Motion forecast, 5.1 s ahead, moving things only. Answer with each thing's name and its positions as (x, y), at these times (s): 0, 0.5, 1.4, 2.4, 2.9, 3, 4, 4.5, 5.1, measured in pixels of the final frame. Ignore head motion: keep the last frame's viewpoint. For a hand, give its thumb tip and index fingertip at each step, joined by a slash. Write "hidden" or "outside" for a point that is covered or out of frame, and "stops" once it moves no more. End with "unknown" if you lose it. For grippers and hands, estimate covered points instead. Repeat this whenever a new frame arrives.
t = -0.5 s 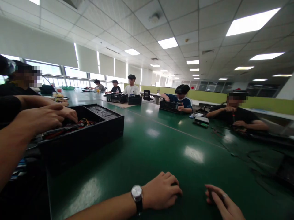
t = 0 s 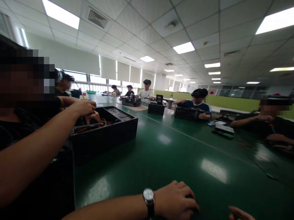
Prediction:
black computer case with black fan: (187, 114) (187, 114) (176, 132) outside outside outside outside (127, 129) (92, 141)
small square processor chip: (236, 219) outside outside hidden hidden hidden outside (159, 136) hidden
left hand: (194, 217)/(198, 209) (193, 216)/(198, 211) (179, 132)/(176, 126) outside/(199, 209) (163, 216)/(186, 190) (163, 218)/(186, 191) outside (136, 144)/(140, 132) (173, 203)/(182, 198)

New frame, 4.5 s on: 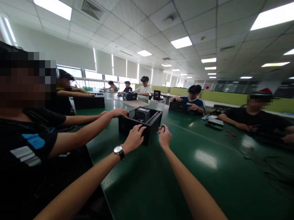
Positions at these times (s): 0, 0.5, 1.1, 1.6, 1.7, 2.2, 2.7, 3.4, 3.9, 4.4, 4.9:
black computer case with black fan: (141, 123) (122, 132) stops
black computer case with turquoise fan: (179, 107) (179, 107) (179, 107) (186, 133) (188, 137) (196, 208) (196, 208) (196, 208) (216, 212) (189, 186) (141, 131)
small square processor chip: (161, 129) hidden hidden outside (255, 217) (208, 179) hidden hidden (266, 180) hidden hidden
left hand: (143, 136)/(146, 127) (174, 177)/(181, 173) (186, 143)/(189, 136) (189, 133)/(184, 129) (193, 139)/(185, 136) (190, 192)/(196, 177) (173, 190)/(193, 174) (173, 200)/(191, 169) outside unknown
right hand: (159, 127)/(161, 125) (224, 200)/(215, 193) (226, 199)/(219, 196) outside/(229, 202) outside/(246, 200) (214, 185)/(203, 174) (207, 193)/(195, 181) (178, 176)/(182, 175) (269, 190)/(257, 178) outside/(253, 213) (165, 135)/(166, 136)

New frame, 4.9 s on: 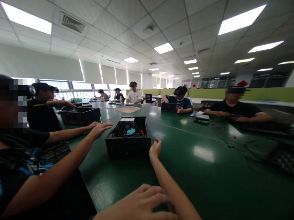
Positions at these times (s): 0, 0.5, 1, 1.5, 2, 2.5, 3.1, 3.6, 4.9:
black computer case with turquoise fan: (129, 137) (99, 139) stops
black computer case with dark blue fan: (169, 107) (169, 107) (169, 107) (169, 107) (162, 131) (164, 145) (173, 212) (173, 212) (147, 179)
small square processor chip: hidden hidden (197, 181) (198, 181) (201, 182) (249, 176) (189, 182) hidden hidden
right hand: (154, 137)/(155, 138) (199, 179)/(194, 175) (195, 182)/(192, 175) (197, 181)/(192, 175) (199, 182)/(194, 175) (234, 173)/(234, 165) (196, 190)/(188, 182) (173, 199)/(172, 189) unknown

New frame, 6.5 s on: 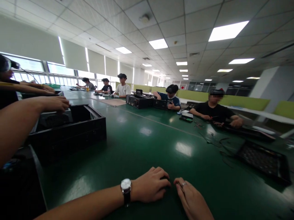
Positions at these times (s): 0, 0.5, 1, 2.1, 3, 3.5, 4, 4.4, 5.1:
black computer case with red circuit board: (161, 105) (161, 105) (161, 105) (161, 105) (165, 126) (167, 135) (169, 194) stops
small square processor chip: hidden hidden hidden hidden hidden hidden (181, 176) (173, 165) (166, 156)
left hand: (166, 194)/(171, 188) (166, 195)/(171, 188) (164, 195)/(170, 189) (162, 188)/(167, 184) (167, 129)/(165, 120) (169, 138)/(163, 133) (157, 171)/(164, 158) (169, 162)/(167, 155) (161, 173)/(162, 153)

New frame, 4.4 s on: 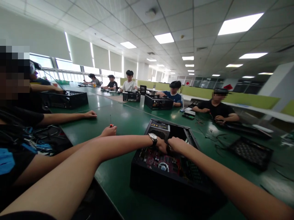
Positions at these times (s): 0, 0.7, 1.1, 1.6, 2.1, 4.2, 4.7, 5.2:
black computer case with wide drive cage: (158, 103) (158, 103) (158, 103) (158, 103) (158, 103) (156, 113) (154, 119) (168, 164)
black computer case with red circuit board: (170, 165) (170, 165) (170, 165) (170, 165) (169, 160) (97, 118) stops
small square processor chip: (174, 150) (169, 144) (175, 142) (184, 140) (217, 178) hidden hidden hidden
left hand: (171, 148)/(170, 144) (165, 154)/(166, 142) (160, 154)/(162, 141) (168, 150)/(168, 142) (160, 175)/(161, 168) (157, 118)/(157, 111) (162, 123)/(156, 120) (174, 156)/(165, 151)

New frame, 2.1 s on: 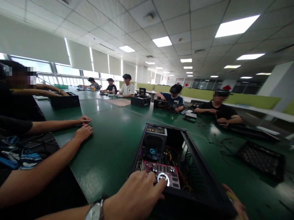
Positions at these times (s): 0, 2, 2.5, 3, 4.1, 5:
black computer case with wide drive cage: (165, 105) (156, 118) (154, 124) (172, 177) stops
black computer case with red circuit board: (172, 174) (92, 125) stops
left hand: (162, 196)/(163, 186) (157, 123)/(157, 115) (163, 129)/(157, 125) (178, 173)/(168, 165) (155, 143)/(155, 139) (170, 165)/(171, 149)

